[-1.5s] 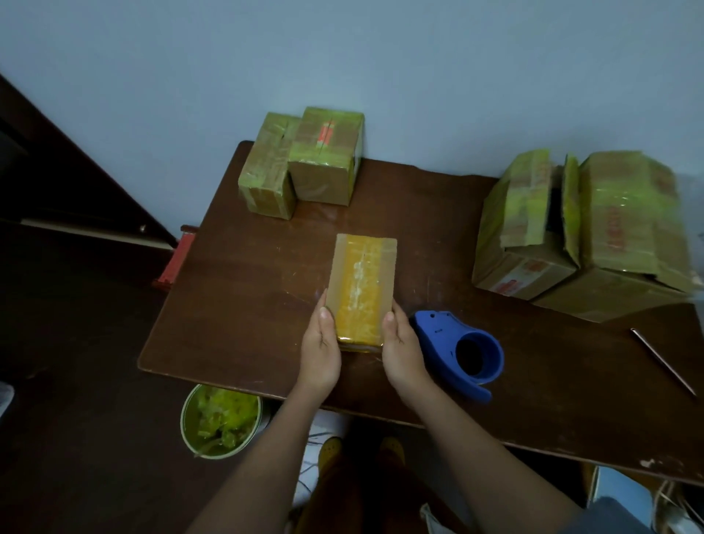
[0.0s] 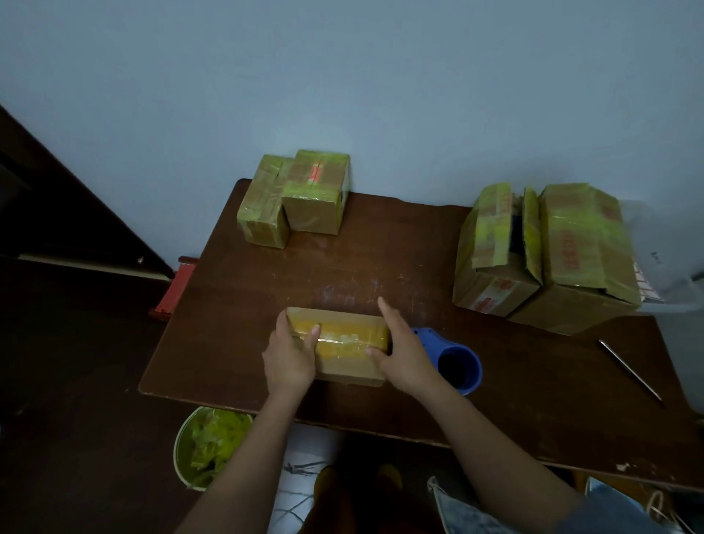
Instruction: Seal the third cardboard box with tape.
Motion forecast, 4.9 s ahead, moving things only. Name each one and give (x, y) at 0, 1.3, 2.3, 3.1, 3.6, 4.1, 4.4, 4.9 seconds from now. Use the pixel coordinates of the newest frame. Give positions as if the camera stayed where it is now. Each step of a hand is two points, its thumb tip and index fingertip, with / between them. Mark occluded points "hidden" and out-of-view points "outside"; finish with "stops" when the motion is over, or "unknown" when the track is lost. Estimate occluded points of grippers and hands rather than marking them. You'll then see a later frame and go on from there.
small cardboard box with orange tape: (339, 344) (333, 334) (348, 325) (372, 326) stops
blue tape dispenser: (451, 361) (451, 361) (451, 361) (449, 360) (462, 353) (443, 365) (435, 376) (431, 377)
left hand: (315, 323)/(283, 308) (318, 323)/(313, 309) (328, 322)/(301, 307) (349, 362)/(356, 316) (379, 345)/(398, 297) (383, 336)/(399, 323) (369, 338)/(381, 333) (355, 339)/(359, 345)
right hand: (364, 348)/(375, 299) (339, 308)/(349, 278) (406, 321)/(414, 301) (437, 377)/(448, 367) (463, 373)/(464, 353) (447, 377)/(441, 365) (426, 382)/(423, 368) (413, 361)/(416, 367)

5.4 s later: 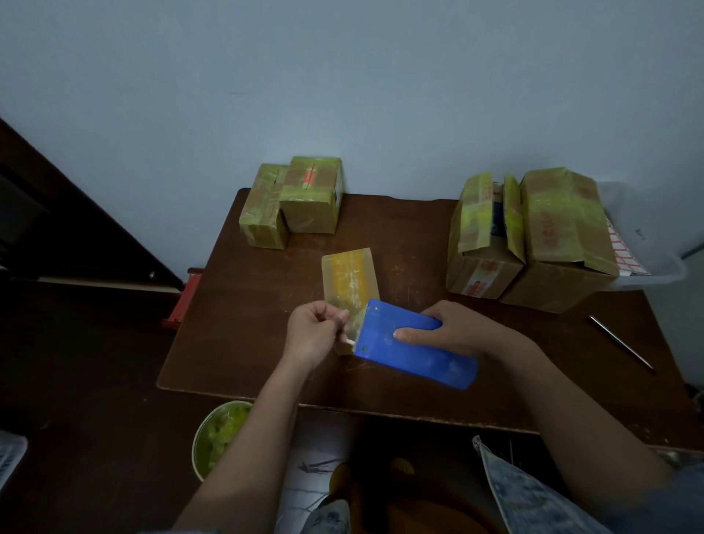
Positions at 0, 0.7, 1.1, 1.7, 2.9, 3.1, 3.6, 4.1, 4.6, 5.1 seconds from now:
blue tape dispenser: (414, 345) (428, 360) (429, 362) (430, 336) (443, 339) (435, 336) (431, 331) (432, 327) (430, 328) (432, 333)
left hand: (340, 313)/(343, 322) (328, 314)/(330, 326) (319, 309)/(322, 318) (324, 324)/(328, 329) (322, 323)/(326, 328) (317, 323)/(321, 328) (317, 330)/(321, 337) (318, 329)/(324, 336) (324, 334)/(327, 337) (329, 332)/(329, 345)
right hand: (393, 333)/(417, 349) (398, 343)/(436, 357) (401, 345)/(444, 358) (402, 332)/(449, 324) (411, 333)/(454, 329) (403, 329)/(444, 328) (399, 326)/(440, 318) (401, 325)/(442, 317) (401, 324)/(435, 320) (405, 331)/(438, 329)

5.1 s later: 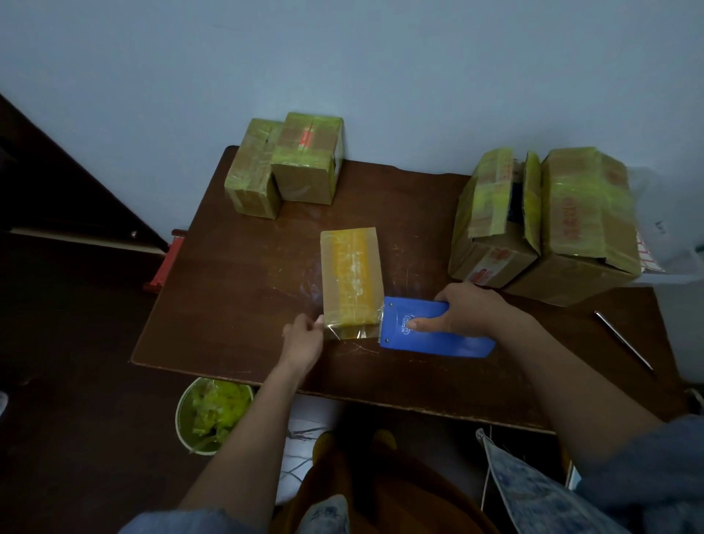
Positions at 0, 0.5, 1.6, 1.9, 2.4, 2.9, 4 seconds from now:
blue tape dispenser: (433, 328) (430, 333) (458, 336) (496, 345) (456, 315) (445, 319) (454, 332)
left hand: (320, 315)/(319, 330) (346, 298)/(366, 266) (376, 296)/(368, 262) (369, 293)/(360, 261) (372, 291)/(361, 259) (321, 294)/(306, 266) (337, 291)/(346, 294)
right hand: (405, 324)/(439, 321) (401, 326)/(438, 329) (427, 327)/(471, 323) (446, 341)/(481, 328) (434, 317)/(457, 332) (433, 320)/(453, 306) (364, 282)/(375, 281)

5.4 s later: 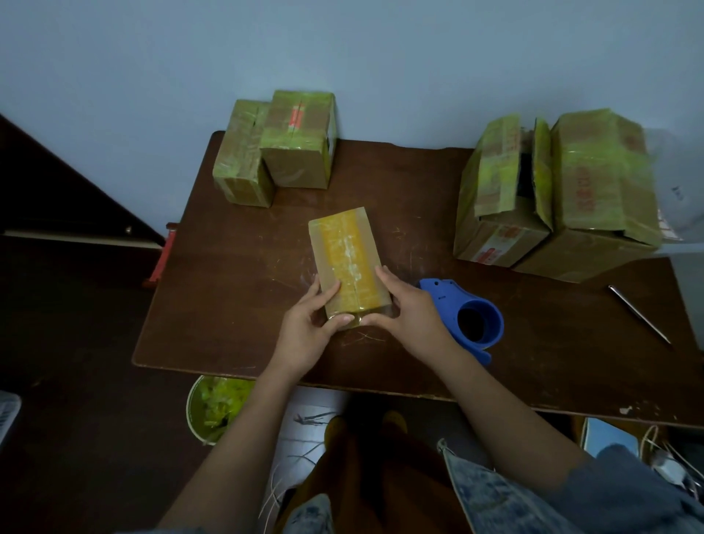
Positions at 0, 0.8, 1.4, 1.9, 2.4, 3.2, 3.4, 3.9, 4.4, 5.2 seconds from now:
left hand: (349, 319)/(338, 280) (364, 328)/(346, 275) (313, 276)/(317, 258) (345, 276)/(329, 254) (345, 319)/(331, 271) (346, 317)/(336, 272) (329, 319)/(334, 270) (324, 279)/(333, 266) (358, 289)/(339, 264) (323, 238)/(318, 229)
right hand: (361, 320)/(379, 263) (372, 315)/(383, 265) (400, 258)/(390, 244) (382, 259)/(381, 245) (375, 310)/(382, 262) (383, 308)/(379, 264) (404, 314)/(377, 268) (348, 277)/(382, 242) (364, 280)/(387, 241) (382, 210)/(398, 207)

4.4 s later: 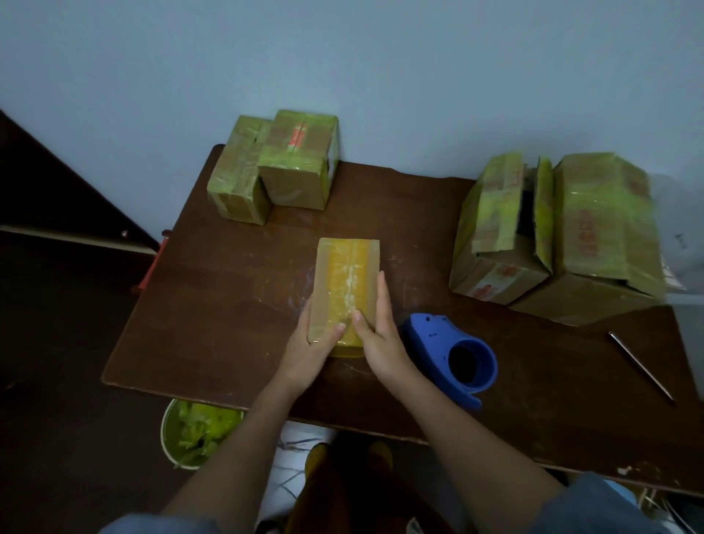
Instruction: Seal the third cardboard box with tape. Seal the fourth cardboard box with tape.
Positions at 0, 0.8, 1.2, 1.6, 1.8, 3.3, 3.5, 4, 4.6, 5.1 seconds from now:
small cardboard box with orange tape: (345, 294) (353, 299) (346, 299) (361, 255) (360, 253) (295, 109) stops
cardboard box with yellow-green taped flaps: (502, 229) (502, 229) (502, 229) (502, 229) (502, 229) (502, 229) (502, 229) (507, 219) (398, 236) (343, 280)
left hand: (345, 320)/(328, 291) (313, 264)/(309, 253) (331, 250)/(319, 227) (324, 225)/(317, 235) (331, 236)/(337, 258) (318, 177)/(310, 188) (381, 190)/(384, 206) (437, 234)/(440, 237) (377, 205)/(379, 232) (281, 258)/(285, 257)
right hand: (352, 311)/(380, 271) (376, 239)/(394, 236) (362, 230)/(358, 241) (363, 233)/(391, 239) (369, 249)/(395, 247) (378, 154)/(386, 138) (453, 187)/(460, 168) (499, 239)/(520, 233) (453, 253)/(435, 246) (400, 289)/(393, 297)

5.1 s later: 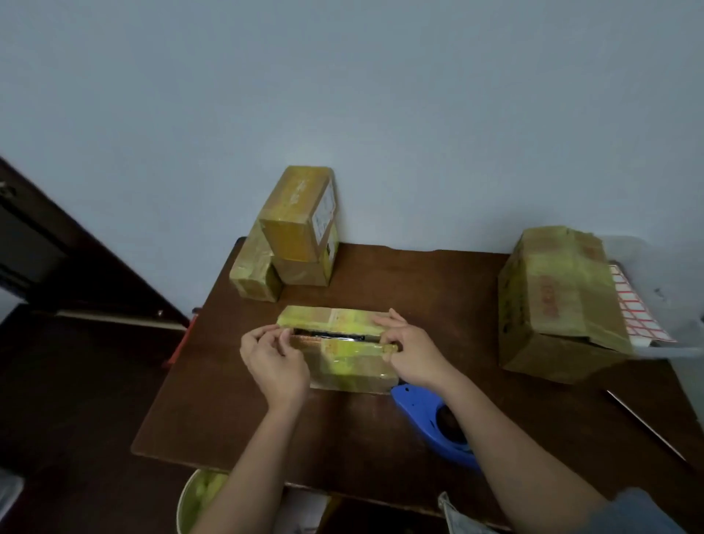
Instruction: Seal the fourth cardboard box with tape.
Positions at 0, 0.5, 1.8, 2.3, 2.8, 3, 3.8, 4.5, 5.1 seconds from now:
blue tape dispenser: (433, 422) (433, 422) (433, 422) (433, 422) (430, 414) (432, 412) (384, 389) (342, 372) (354, 366)
cardboard box with yellow-green taped flaps: (339, 348) (317, 371) (309, 384) (308, 386) (304, 390) (305, 387) (330, 399) (328, 404) (328, 404)
left hand: (282, 333)/(286, 331) (266, 370)/(235, 357) (242, 365)/(247, 350) (255, 360)/(231, 342) (317, 390)/(320, 362) (313, 401)/(314, 367) (324, 408)/(307, 358) (260, 370)/(265, 353) (295, 366)/(309, 371)
right hand: (386, 354)/(377, 362) (361, 376)/(349, 341) (366, 363)/(356, 360) (376, 364)/(358, 358) (405, 437)/(435, 415) (428, 437)/(432, 421) (388, 340)/(421, 380) (337, 322)/(364, 355) (357, 319)/(379, 353)

